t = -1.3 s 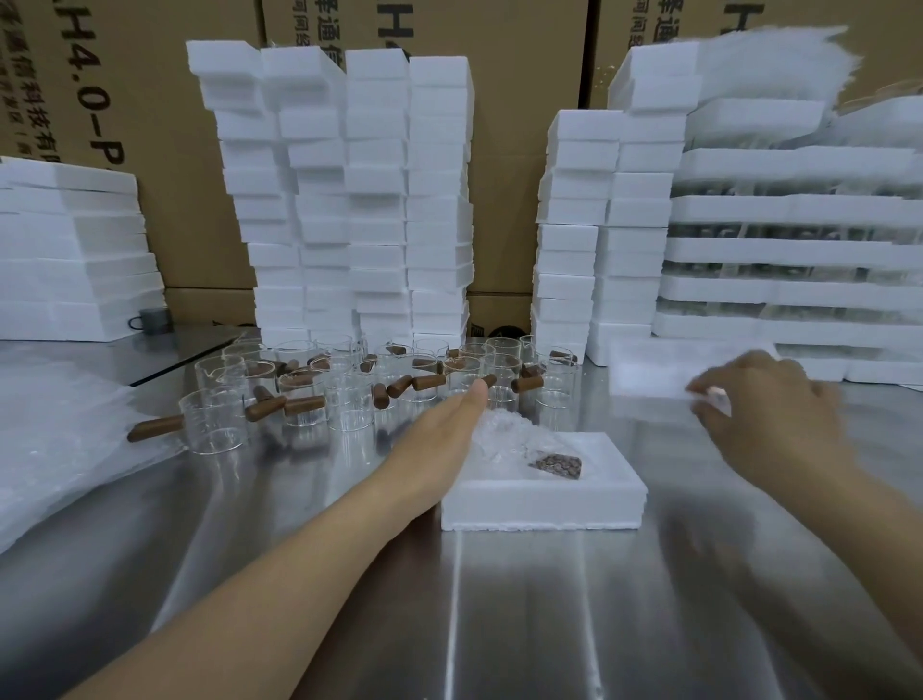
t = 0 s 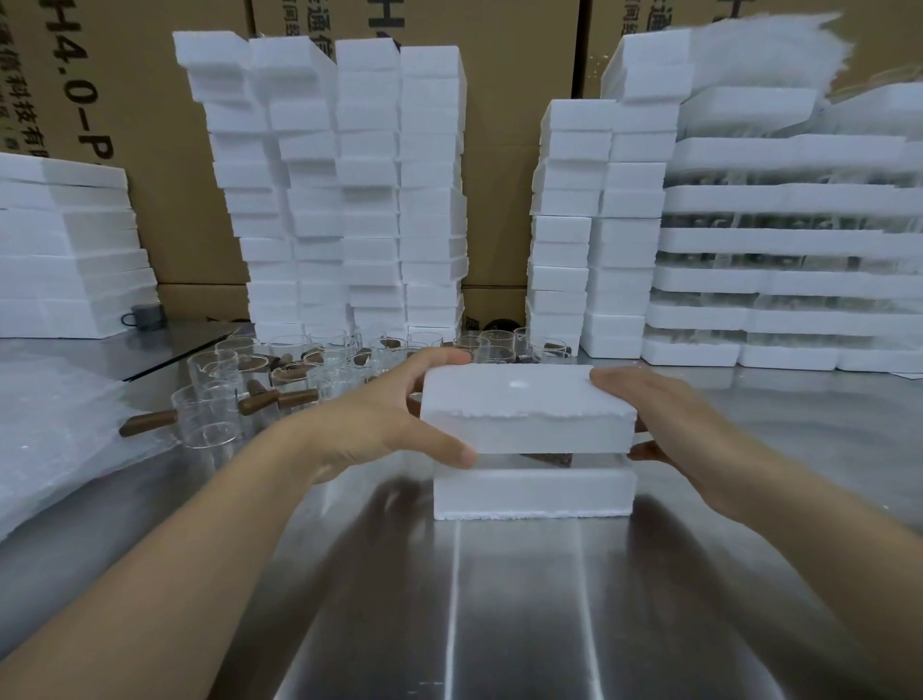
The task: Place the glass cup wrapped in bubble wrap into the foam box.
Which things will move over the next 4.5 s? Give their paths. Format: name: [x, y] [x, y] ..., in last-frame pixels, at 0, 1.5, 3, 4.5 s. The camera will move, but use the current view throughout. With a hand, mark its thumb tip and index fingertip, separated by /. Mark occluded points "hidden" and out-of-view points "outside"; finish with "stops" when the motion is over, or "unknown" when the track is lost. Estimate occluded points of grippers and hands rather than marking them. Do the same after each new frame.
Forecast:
white foam box lid: [529, 408] [535, 420] [537, 428] [529, 427]
left hand: [471, 463]/[475, 360] [483, 488]/[472, 366] [490, 374]/[475, 356] [485, 488]/[497, 377]
right hand: [596, 367]/[581, 377] [595, 381]/[577, 379] [589, 389]/[563, 406] [595, 483]/[578, 383]

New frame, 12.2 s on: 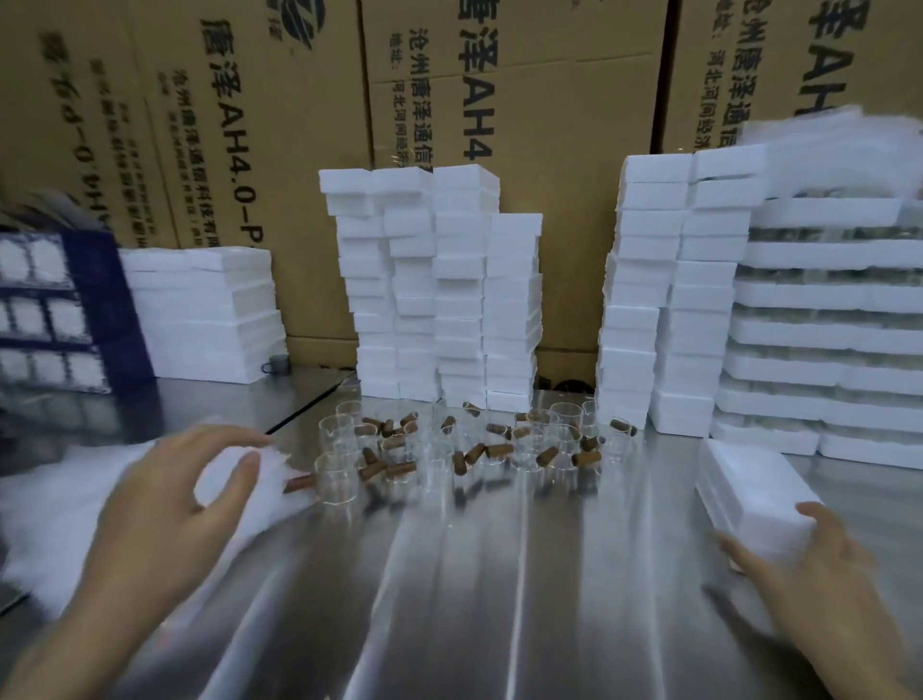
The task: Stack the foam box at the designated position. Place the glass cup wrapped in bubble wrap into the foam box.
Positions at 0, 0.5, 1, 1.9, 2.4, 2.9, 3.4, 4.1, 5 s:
pair of white foam box halves: [756, 501] hidden hidden [800, 514] [802, 525] stops
bubble wrap bag: [159, 512] hidden hidden [586, 578] [574, 574] [593, 583] [585, 584] [580, 570] [580, 583]
glass cup with wooden handle: [613, 453] [613, 453] [613, 453] [613, 453] [613, 453] [613, 453] [613, 453] [610, 457] [669, 483]

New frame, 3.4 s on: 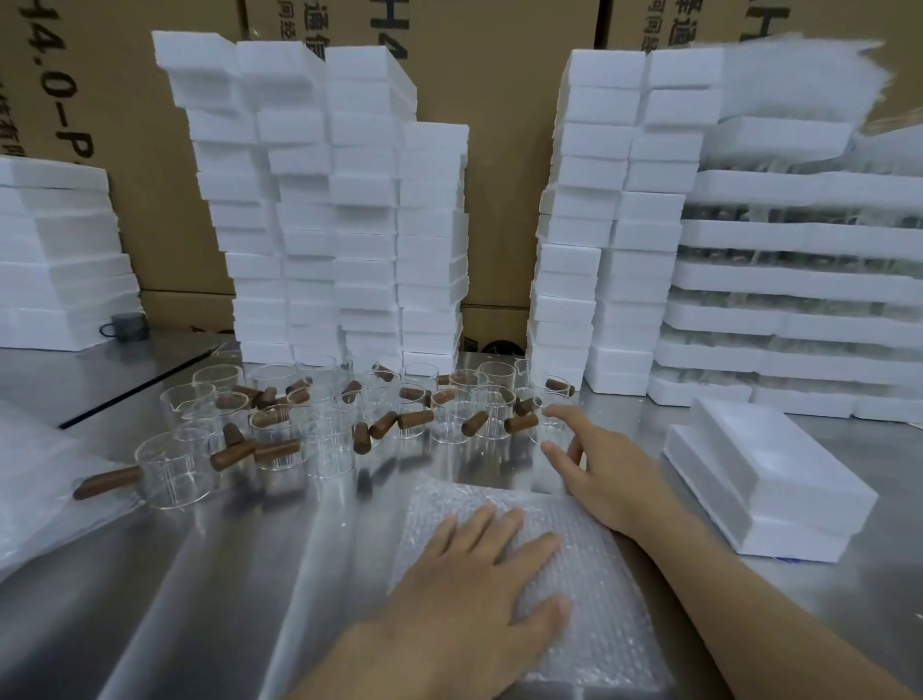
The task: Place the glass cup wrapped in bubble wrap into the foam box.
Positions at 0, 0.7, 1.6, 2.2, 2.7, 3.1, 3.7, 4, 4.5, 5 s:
bubble wrap bag: [531, 585] [522, 564] [524, 586] [539, 638] stops
glass cup with wooden handle: [554, 417] [554, 418] [625, 444] [560, 370] [554, 376] [535, 390] [599, 328] [565, 354] [534, 397] [538, 390]
left hand: [573, 593]/[568, 514] [568, 590]/[564, 517] [563, 553]/[555, 523] [534, 426]/[552, 437] [535, 425]/[545, 434] [511, 435]/[511, 454] [540, 472]/[556, 469] [561, 436]/[587, 434] [570, 454]/[542, 526] [570, 453]/[558, 494]
right hand: [547, 440]/[542, 407] [529, 438]/[532, 421] [651, 468]/[649, 467] [625, 416]/[628, 400] [600, 443]/[594, 420] [573, 459]/[567, 441] [630, 404]/[599, 427] [596, 416]/[561, 456] [541, 457]/[529, 533] [542, 452]/[509, 532]

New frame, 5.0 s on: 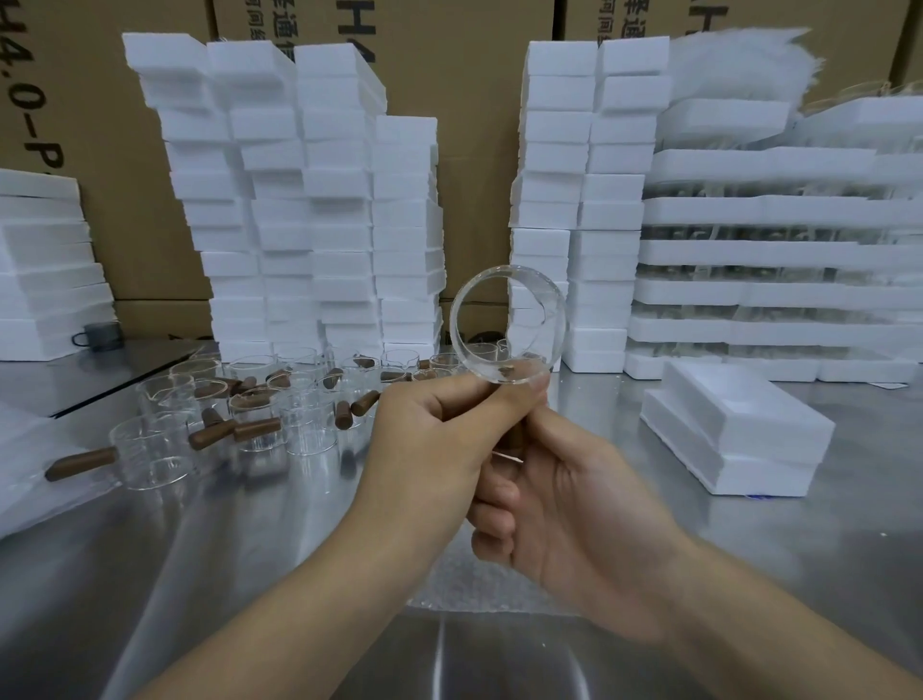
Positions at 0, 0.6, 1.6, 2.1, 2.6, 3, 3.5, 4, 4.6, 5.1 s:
bubble wrap bag: [490, 570] [490, 570] [490, 570] [490, 570] [490, 570] [490, 570] [490, 570] [490, 570] [516, 537] [447, 489]
glass cup with wooden handle: [508, 323] [487, 316] [495, 377] [508, 380] [511, 370] [502, 382] [497, 387] [478, 397] [619, 334] [629, 344]
left hand: [539, 371]/[532, 421] [545, 370]/[533, 411] [527, 370]/[485, 357] [478, 377]/[525, 400] [478, 379]/[537, 400] [484, 372]/[525, 409] [486, 366]/[512, 387] [436, 357]/[501, 418] [577, 527]/[539, 490] [533, 529]/[506, 522]
right hand: [513, 379]/[485, 453] [517, 371]/[501, 449] [511, 412]/[535, 335] [513, 421]/[540, 333] [513, 425]/[537, 343] [513, 428]/[536, 340] [505, 431]/[529, 343] [521, 412]/[518, 449] [618, 359]/[599, 381] [628, 365]/[605, 383]

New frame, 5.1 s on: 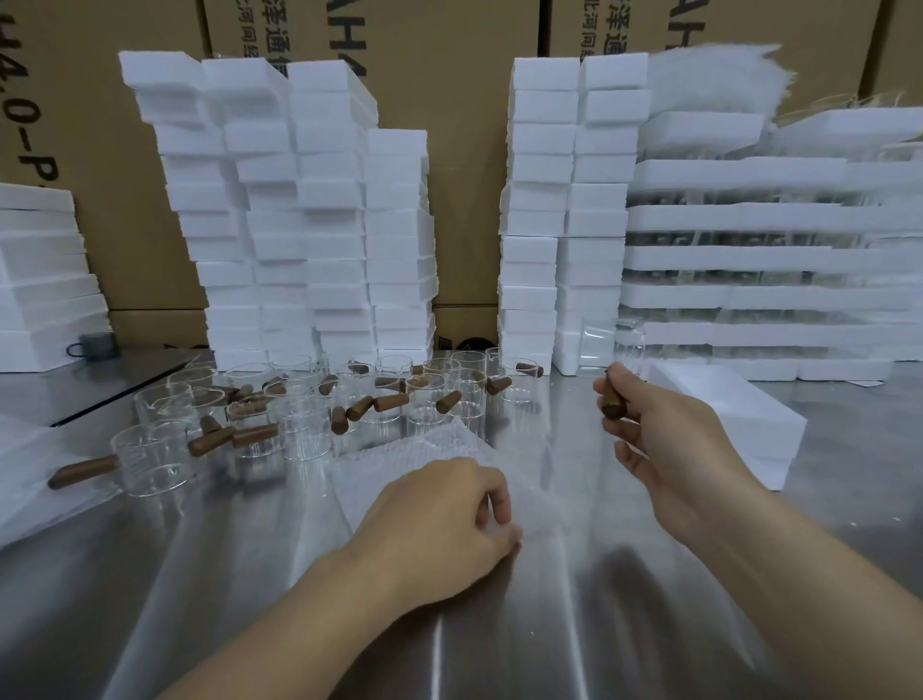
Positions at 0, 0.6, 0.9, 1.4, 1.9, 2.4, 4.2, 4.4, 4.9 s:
bubble wrap bag: [440, 488] [417, 474] [437, 469] [440, 468] [410, 425] [486, 375] [566, 452] [569, 460] [576, 457]
glass cup with wooden handle: [611, 348] [465, 397] [508, 399] [489, 423] [467, 398] [485, 370] [488, 410] [493, 418] [497, 407]
left hand: [522, 525]/[497, 520] [432, 423]/[449, 434] [438, 388]/[445, 396] [443, 377]/[453, 385] [527, 422]/[531, 433] [457, 349]/[437, 289] [494, 429]/[489, 392] [512, 437]/[493, 400] [504, 426]/[496, 395]
right hand: [611, 368]/[589, 385] [512, 418]/[490, 440] [539, 414]/[530, 446] [517, 435]/[518, 471] [502, 447]/[513, 486] [520, 423]/[528, 453] unknown

